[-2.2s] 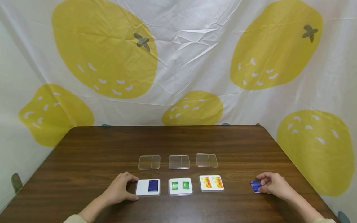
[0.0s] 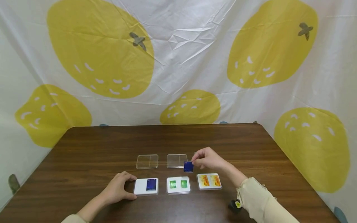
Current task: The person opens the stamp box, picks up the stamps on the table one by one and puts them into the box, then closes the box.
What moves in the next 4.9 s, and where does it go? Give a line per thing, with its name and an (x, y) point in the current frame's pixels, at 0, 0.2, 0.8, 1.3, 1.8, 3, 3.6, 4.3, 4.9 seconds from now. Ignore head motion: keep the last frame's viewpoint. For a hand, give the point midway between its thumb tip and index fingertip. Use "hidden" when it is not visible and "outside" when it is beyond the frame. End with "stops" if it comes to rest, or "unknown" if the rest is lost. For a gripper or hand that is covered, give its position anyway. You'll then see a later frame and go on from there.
dark blue stamp: (189, 167) (177, 170) (148, 181) (141, 184) stops
clear plastic box lid: (147, 162) (147, 162) (147, 162) (147, 162) (147, 162) (147, 162) (147, 161) (148, 167) (147, 184)
right hand: (195, 160) (183, 163) (155, 173) (149, 175) (149, 176) (155, 164) (156, 158) (158, 164) (158, 180)

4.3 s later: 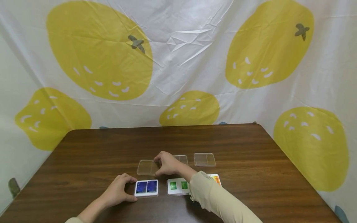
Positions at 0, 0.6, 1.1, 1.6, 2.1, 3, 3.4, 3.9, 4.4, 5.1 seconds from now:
clear plastic box lid: (148, 168) (147, 186) (146, 187) (146, 188) (146, 187) (151, 186) (151, 186) hidden hidden hidden
clear plastic box lid: (181, 160) (181, 160) (181, 160) (181, 160) (181, 160) (181, 160) (181, 160) (178, 163) (179, 165) (180, 173)
left hand: (142, 186) (142, 186) (142, 186) (143, 186) (142, 185) (154, 180) (167, 181) (170, 183) stops
right hand: (158, 165) (158, 181) (156, 184) (156, 184) (156, 184) (174, 165) (183, 158) (184, 160) (186, 163) (188, 171)

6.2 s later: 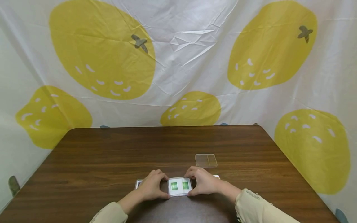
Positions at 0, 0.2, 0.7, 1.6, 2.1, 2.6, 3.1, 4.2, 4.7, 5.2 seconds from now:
clear plastic box lid: (180, 186) (180, 186) (179, 186) (180, 186) (180, 186) (180, 186) (173, 182) stops
clear plastic box lid: (206, 160) (206, 160) (206, 160) (206, 160) (206, 160) (206, 160) (206, 160) (206, 161) (209, 164) (211, 176)
left hand: (172, 184) (172, 184) (172, 185) (172, 183) (172, 183) (172, 184) (182, 181) (203, 181) stops
right hand: (187, 182) (187, 182) (187, 182) (186, 182) (186, 182) (186, 181) (193, 169) (211, 158) (214, 162) (217, 171)

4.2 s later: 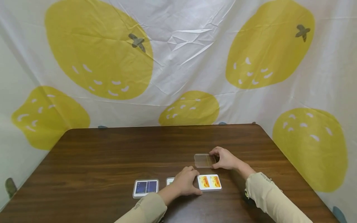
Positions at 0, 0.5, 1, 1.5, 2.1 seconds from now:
clear plastic box lid: (205, 160) (208, 164) (210, 175) (209, 181) (208, 182)
right hand: (210, 158) (213, 162) (215, 171) (214, 178) (214, 179)

